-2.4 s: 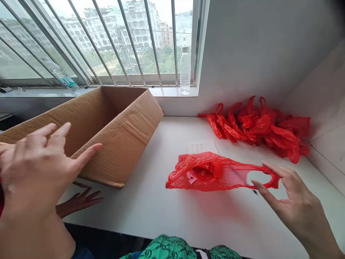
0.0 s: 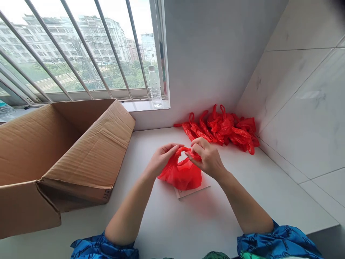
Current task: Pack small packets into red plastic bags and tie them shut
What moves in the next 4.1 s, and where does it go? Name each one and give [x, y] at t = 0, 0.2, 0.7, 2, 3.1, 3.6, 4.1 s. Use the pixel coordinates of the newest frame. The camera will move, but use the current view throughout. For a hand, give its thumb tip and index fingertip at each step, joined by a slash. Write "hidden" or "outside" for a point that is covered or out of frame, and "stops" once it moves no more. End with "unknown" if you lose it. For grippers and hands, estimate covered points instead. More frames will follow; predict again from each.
red plastic bag: [181, 173] [180, 170] [184, 175] [181, 178] [53, 161] hidden hidden
left hand: [179, 147]/[183, 147] [166, 144]/[168, 143] [175, 171]/[174, 160] [182, 179]/[178, 173] [75, 155]/[54, 164] unknown
right hand: [190, 153]/[194, 157] [201, 169]/[211, 177] [193, 179]/[192, 157] [185, 177]/[190, 180] [202, 189]/[203, 197] [199, 185]/[201, 194] [186, 149]/[185, 145]

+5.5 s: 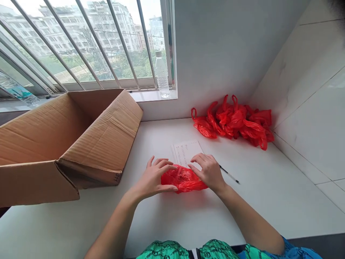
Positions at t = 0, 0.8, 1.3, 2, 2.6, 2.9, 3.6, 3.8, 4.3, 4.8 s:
red plastic bag: [184, 179] [186, 169] [189, 161] [188, 169] [191, 165] [179, 181] [187, 179] [187, 175] [192, 174] [190, 170]
dark red snack packet: hidden hidden hidden hidden hidden hidden [183, 174] [183, 174] [187, 170] [184, 157]
left hand: [177, 190]/[178, 172] [179, 157]/[178, 163] [182, 159]/[183, 148] [185, 159]/[188, 153] [171, 154]/[173, 155] [164, 165]/[160, 176] [185, 174]/[176, 181] [174, 181]/[174, 166] [181, 169]/[185, 169] [174, 156]/[176, 157]
right hand: [190, 164]/[192, 165] [197, 162]/[195, 161] [205, 160]/[204, 160] [200, 158]/[200, 161] [216, 150]/[219, 144] [246, 170]/[259, 157] [197, 193]/[189, 165] [204, 189]/[196, 162] [200, 173]/[196, 166] [201, 174]/[196, 161]

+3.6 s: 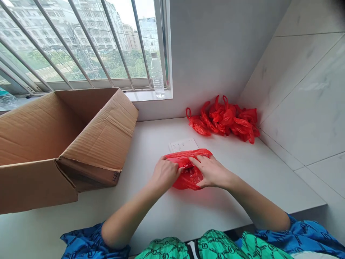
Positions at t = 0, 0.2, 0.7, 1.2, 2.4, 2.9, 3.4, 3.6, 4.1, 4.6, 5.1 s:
red plastic bag: [188, 171] [187, 169] [191, 168] [188, 166] [190, 160] [190, 160] [190, 159] [190, 159] [189, 160] [189, 161] [188, 155]
dark red snack packet: [184, 168] [184, 168] [185, 165] [182, 154] [183, 152] [183, 154] [181, 157] stops
red and green snack packet: hidden hidden hidden [193, 162] [197, 151] [200, 151] [187, 155] [189, 155] [185, 150] stops
left hand: [184, 169]/[176, 176] [173, 177]/[173, 163] [180, 165]/[183, 165] [172, 154]/[174, 154] [178, 151]/[182, 148] [181, 153]/[181, 149] [188, 158]/[188, 147] [188, 155]/[189, 152] [181, 156]/[183, 153] [164, 164]/[157, 152] [160, 156]/[157, 157]
right hand: [196, 186]/[188, 161] [202, 182]/[193, 158] [197, 167]/[194, 162] [198, 169]/[193, 158] [201, 150]/[197, 152] [203, 147]/[200, 150] [191, 162]/[190, 155] [192, 160]/[189, 159] [202, 151]/[198, 147] [213, 160]/[219, 154] [215, 148]/[216, 149]

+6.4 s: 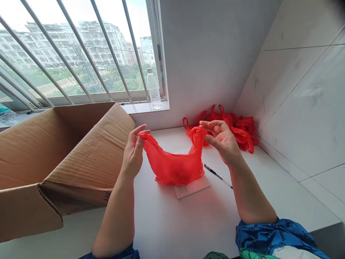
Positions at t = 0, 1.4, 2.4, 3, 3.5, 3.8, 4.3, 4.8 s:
red plastic bag: [177, 165] [181, 172] [183, 174] [181, 175] [176, 173] [175, 168] [179, 173] [181, 174]
left hand: [140, 135]/[145, 127] [176, 151]/[180, 154] [186, 158]/[186, 148] [180, 156]/[182, 151] [160, 142]/[159, 137] [151, 139]/[147, 133] [176, 168]/[174, 161] [178, 172]/[174, 158]
right hand: [207, 137]/[210, 126] [177, 160]/[184, 131] [187, 158]/[184, 155] [185, 159]/[184, 157] [191, 168]/[193, 170] [202, 174]/[205, 173] [180, 181]/[176, 153] [177, 178]/[177, 159]

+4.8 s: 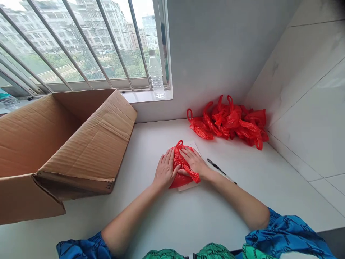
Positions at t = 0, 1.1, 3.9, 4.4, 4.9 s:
red plastic bag: [182, 167] [181, 177] [54, 204] [46, 205] [35, 206]
left hand: [179, 164]/[176, 150] [132, 171]/[138, 160] [51, 193]/[51, 192] unknown
right hand: [179, 171]/[179, 151] [185, 167]/[185, 169] unknown

